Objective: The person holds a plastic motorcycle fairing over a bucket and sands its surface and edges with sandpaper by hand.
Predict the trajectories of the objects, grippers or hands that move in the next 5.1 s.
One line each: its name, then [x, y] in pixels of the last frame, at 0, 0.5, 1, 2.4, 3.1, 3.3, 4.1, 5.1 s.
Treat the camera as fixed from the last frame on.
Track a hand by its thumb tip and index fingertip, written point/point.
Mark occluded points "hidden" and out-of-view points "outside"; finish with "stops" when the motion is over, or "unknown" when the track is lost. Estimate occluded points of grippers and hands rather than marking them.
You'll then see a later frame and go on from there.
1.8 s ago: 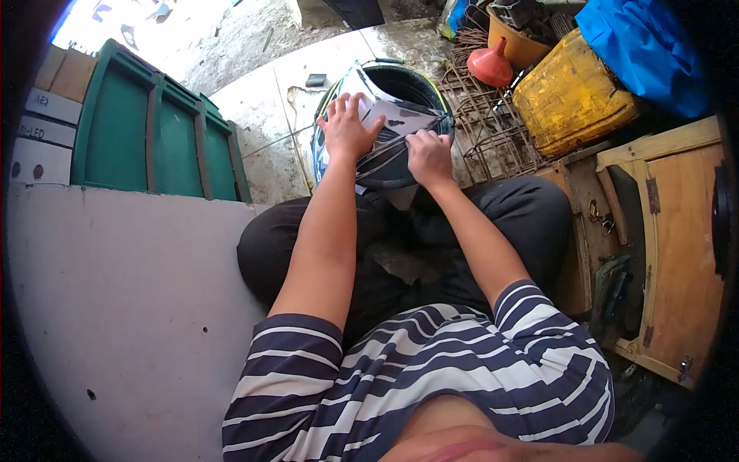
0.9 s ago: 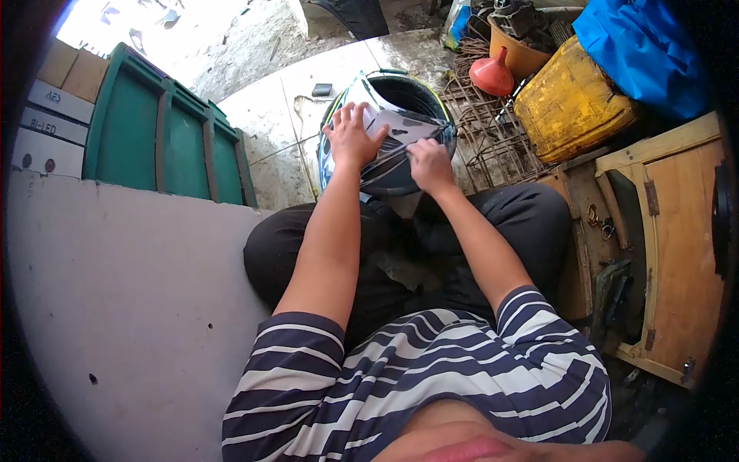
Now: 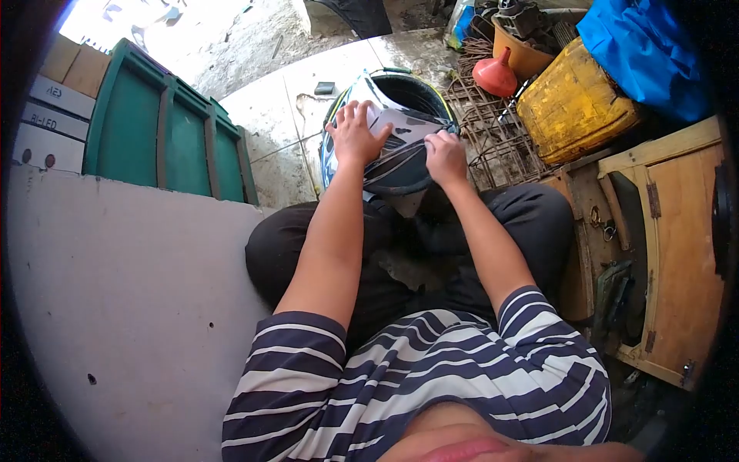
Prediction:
small piece of sandpaper: [428, 140] [412, 147] [434, 137] [429, 140] [434, 138] [423, 143] [428, 141] [430, 140]

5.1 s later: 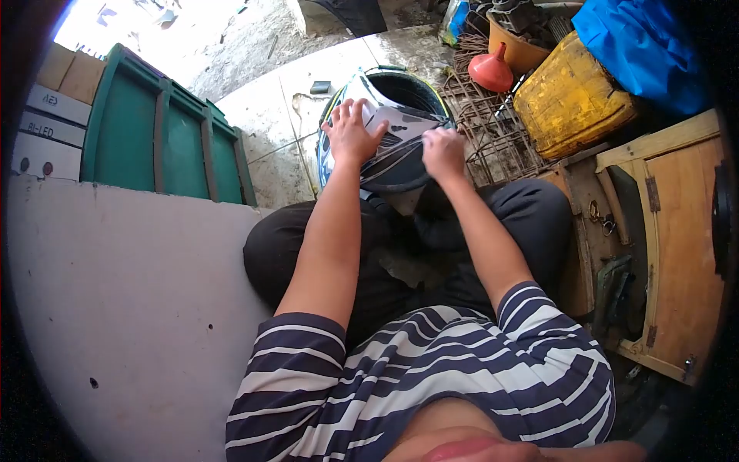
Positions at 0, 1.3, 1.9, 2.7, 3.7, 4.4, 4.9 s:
small piece of sandpaper: [426, 137] [429, 137] [405, 146] [404, 147] [408, 145] [405, 148] [428, 136]
right hand: [426, 136]/[425, 136] [429, 139]/[428, 141] [407, 153]/[405, 152] [406, 152]/[404, 152] [406, 148]/[408, 150] [405, 150]/[405, 151] [424, 136]/[424, 136]

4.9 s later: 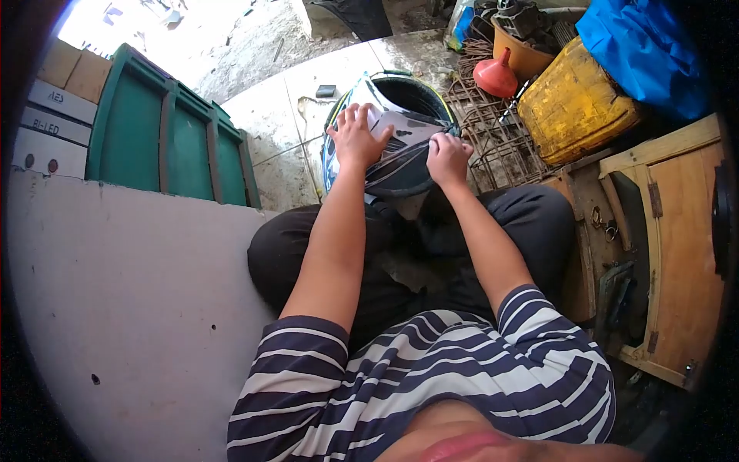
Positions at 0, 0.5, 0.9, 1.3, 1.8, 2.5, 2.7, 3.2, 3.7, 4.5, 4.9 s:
small piece of sandpaper: [433, 141] [411, 152] [421, 148] [435, 140] [419, 150] [415, 151] [432, 141] [421, 149] [426, 147] [422, 148] [436, 142]
right hand: [429, 142]/[429, 142] [415, 152]/[416, 154] [421, 149]/[421, 152] [435, 139]/[435, 143] [416, 150]/[419, 155] [416, 152]/[418, 155] [427, 142]/[430, 147] [421, 150]/[422, 153] [427, 149]/[425, 150] [424, 151]/[421, 150] [438, 143]/[434, 141]

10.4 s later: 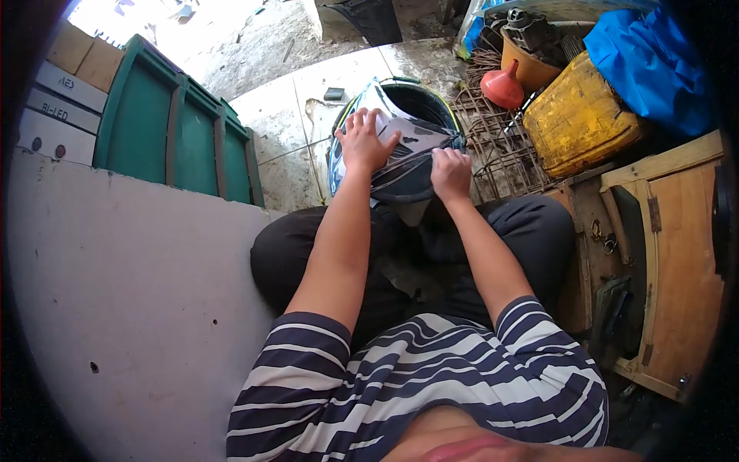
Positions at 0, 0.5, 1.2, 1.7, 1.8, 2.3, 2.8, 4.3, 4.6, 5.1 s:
small piece of sandpaper: [435, 154] [422, 162] [431, 157] [427, 158] [423, 160] [434, 153] [417, 164] [432, 155] [420, 163] [442, 155]
right hand: [434, 156]/[434, 158] [424, 163]/[427, 168] [433, 158]/[432, 161] [429, 161]/[429, 163] [425, 163]/[424, 165] [434, 158]/[433, 160] [419, 168]/[419, 170] [432, 158]/[431, 159] [420, 166]/[421, 167] [438, 154]/[438, 152]

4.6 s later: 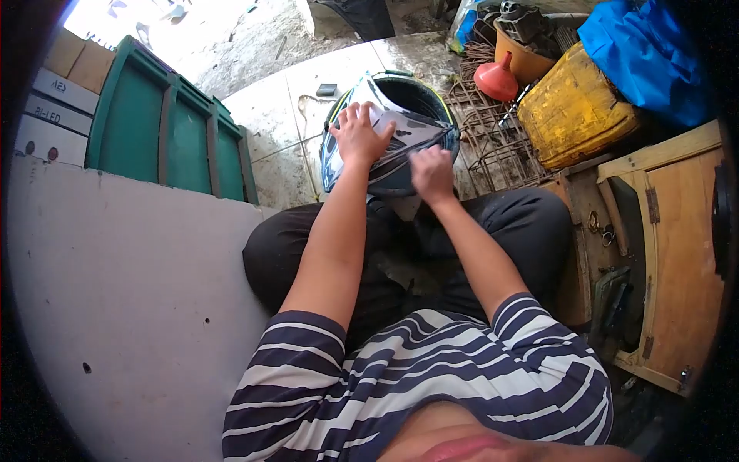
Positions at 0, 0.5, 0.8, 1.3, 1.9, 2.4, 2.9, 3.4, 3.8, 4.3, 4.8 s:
small piece of sandpaper: [413, 156] [435, 148] [432, 147] [414, 155] [418, 151] [421, 152] [426, 147] [413, 155] [430, 144] [410, 155] [423, 148]
right hand: [414, 160]/[414, 161] [431, 147]/[431, 145] [430, 146]/[431, 149] [414, 158]/[415, 160] [419, 156]/[419, 158] [421, 152]/[421, 154] [425, 148]/[425, 152] [412, 157]/[414, 160] [429, 144]/[428, 146] [412, 157]/[412, 159] [424, 148]/[424, 151]

